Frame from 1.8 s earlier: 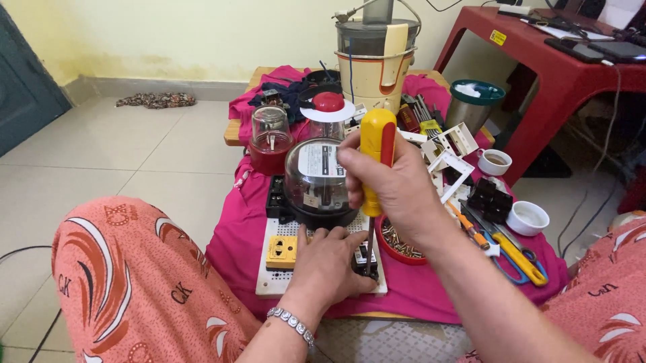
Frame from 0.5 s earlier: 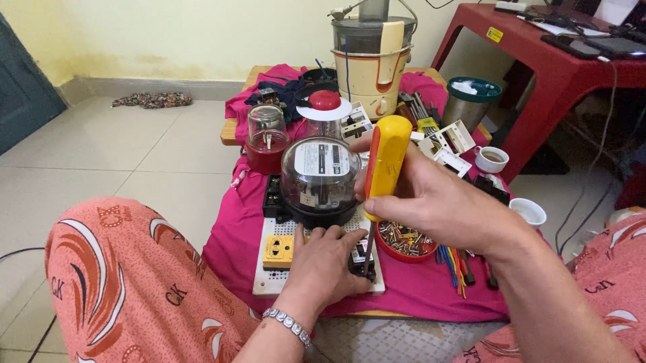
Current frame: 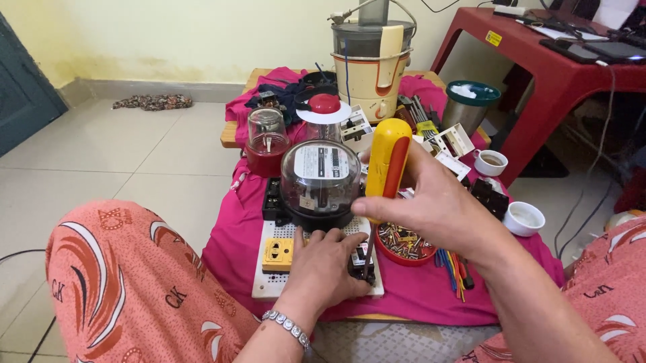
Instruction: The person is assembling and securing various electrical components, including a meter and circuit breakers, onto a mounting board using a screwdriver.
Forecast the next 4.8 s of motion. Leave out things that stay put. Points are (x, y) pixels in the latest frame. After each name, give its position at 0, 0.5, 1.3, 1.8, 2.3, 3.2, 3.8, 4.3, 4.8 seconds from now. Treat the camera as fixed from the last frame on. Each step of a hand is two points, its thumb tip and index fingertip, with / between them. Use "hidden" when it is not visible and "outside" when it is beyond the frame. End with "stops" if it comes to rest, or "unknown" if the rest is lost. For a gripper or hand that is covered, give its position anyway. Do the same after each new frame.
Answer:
yellow and red screwdriver: (381, 194) (381, 186) (396, 192) (379, 190) (386, 188) (384, 192) (384, 194) (393, 195) (395, 199)
left hand: (362, 291)/(361, 238) (363, 287)/(361, 238) (361, 295)/(361, 232) (359, 294)/(361, 230) (360, 295)/(360, 231) (346, 249)/(360, 231) (372, 252)/(377, 247) (355, 292)/(373, 224) (356, 295)/(373, 239)
right hand: (361, 210)/(368, 161) (348, 160)/(360, 158) (369, 185)/(377, 171) (349, 189)/(373, 167) (369, 208)/(385, 168) (366, 213)/(373, 185) (384, 216)/(369, 184) (390, 215)/(376, 181) (394, 226)/(371, 189)

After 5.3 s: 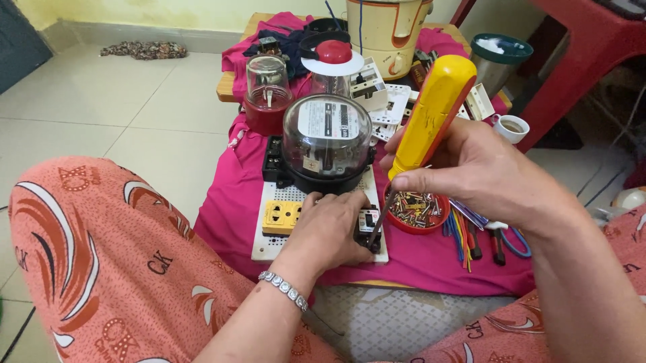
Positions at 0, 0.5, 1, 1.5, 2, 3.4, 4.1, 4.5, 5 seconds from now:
yellow and red screwdriver: (409, 158) (430, 133) (459, 127) (518, 114) (530, 117) (553, 142) (433, 128) (376, 170) (351, 201)
small black circuit breaker with white labels: (368, 227) (371, 224) (400, 236) (414, 236) (397, 185) (386, 178) (249, 148) (247, 162) (240, 153)
left hand: (366, 259)/(363, 210) (358, 266)/(365, 198) (390, 276)/(384, 202) (420, 269)/(403, 210) (416, 211)/(379, 169) (388, 202)/(387, 168) (218, 146)/(240, 145) (223, 155)/(239, 158) (219, 154)/(231, 155)
right hand: (405, 186)/(393, 150) (415, 154)/(423, 121) (446, 146)/(449, 115) (503, 120)/(515, 95) (522, 115)/(552, 97) (614, 98)/(552, 123) (535, 112)/(450, 111) (460, 175)/(381, 150) (370, 226)/(350, 190)

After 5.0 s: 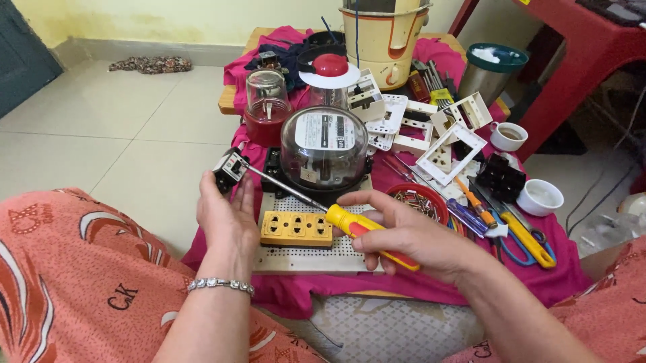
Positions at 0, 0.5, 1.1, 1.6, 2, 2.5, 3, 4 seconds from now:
yellow and red screwdriver: (340, 218) (327, 227) (327, 230) (323, 230) (326, 237) (335, 242) (341, 248) (340, 249)
small black circuit breaker with white labels: (230, 169) (232, 166) (238, 162) (242, 158) (247, 163) (248, 159) (256, 166) (263, 167)
left hand: (209, 172)/(222, 172) (210, 174)/(217, 170) (213, 169)/(220, 161) (220, 162)/(219, 156) (224, 167)/(227, 166) (225, 159)/(222, 163) (237, 166)/(233, 169) (246, 171)/(242, 171)
right hand: (359, 244)/(341, 205) (345, 244)/(329, 219) (345, 232)/(326, 221) (336, 252)/(324, 225) (334, 262)/(340, 238) (335, 238)/(324, 233) (330, 228)/(322, 246) (326, 238)/(319, 244)

